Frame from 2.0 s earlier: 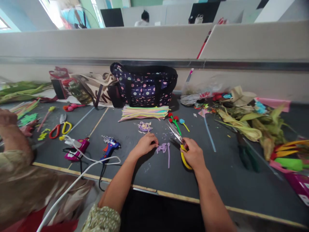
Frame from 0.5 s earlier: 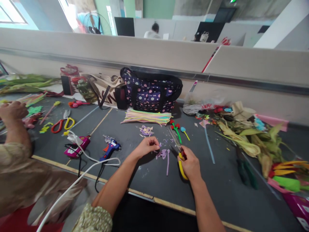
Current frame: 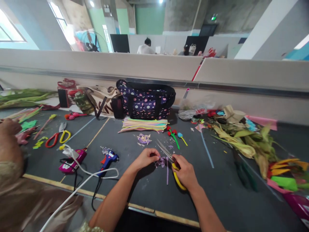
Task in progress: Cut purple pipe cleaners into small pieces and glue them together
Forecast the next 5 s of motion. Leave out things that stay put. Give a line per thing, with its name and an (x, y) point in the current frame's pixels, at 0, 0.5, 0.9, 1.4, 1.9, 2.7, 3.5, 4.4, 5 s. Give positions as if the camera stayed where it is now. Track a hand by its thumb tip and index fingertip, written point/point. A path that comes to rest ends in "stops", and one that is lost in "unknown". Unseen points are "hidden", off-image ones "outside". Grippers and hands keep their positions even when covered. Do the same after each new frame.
yellow and red handled scissors: (173, 162) (174, 159) (171, 160) (179, 156) stops
small purple pipe cleaner piece: (159, 156) (158, 152) (157, 147) (166, 143) stops
left hand: (160, 159)/(160, 159) (159, 151)/(158, 151) (157, 147)/(156, 146) (166, 141)/(164, 140) (166, 143)/(165, 141) (166, 143)/(164, 142) (165, 144)/(164, 142) (166, 144)/(164, 141) (164, 142)/(162, 141)
right hand: (175, 165)/(171, 157) (177, 164)/(174, 155) (175, 165)/(171, 158) (183, 161)/(180, 154) (181, 162)/(178, 156) (180, 162)/(177, 157) (180, 162)/(178, 159) (180, 162)/(179, 156) (179, 162)/(178, 156)

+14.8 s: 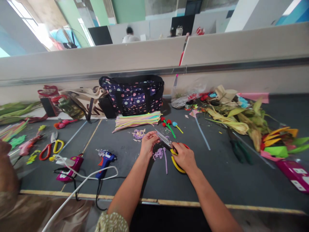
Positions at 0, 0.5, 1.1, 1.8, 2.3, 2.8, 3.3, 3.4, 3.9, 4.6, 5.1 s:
small purple pipe cleaner piece: (157, 135) (158, 136) (157, 135) (140, 133) hidden hidden hidden hidden hidden hidden hidden
small purple pipe cleaner piece: hidden hidden hidden hidden hidden (160, 149) (160, 140) (159, 137) (155, 135) (157, 137) (157, 137)
left hand: (159, 136)/(156, 134) (159, 136)/(157, 133) (158, 135)/(156, 132) (140, 133)/(141, 131) (156, 145)/(158, 145) (160, 150)/(161, 149) (158, 141)/(158, 142) (158, 138)/(156, 139) (157, 136)/(157, 135) stops
right hand: (175, 152)/(172, 147) (175, 152)/(172, 149) (178, 150)/(177, 144) (178, 150)/(177, 144) (178, 149)/(177, 143) (178, 150)/(177, 144) (178, 150)/(177, 144) (178, 150)/(176, 144) (177, 150)/(176, 144) (175, 152)/(172, 145) (175, 151)/(172, 145)

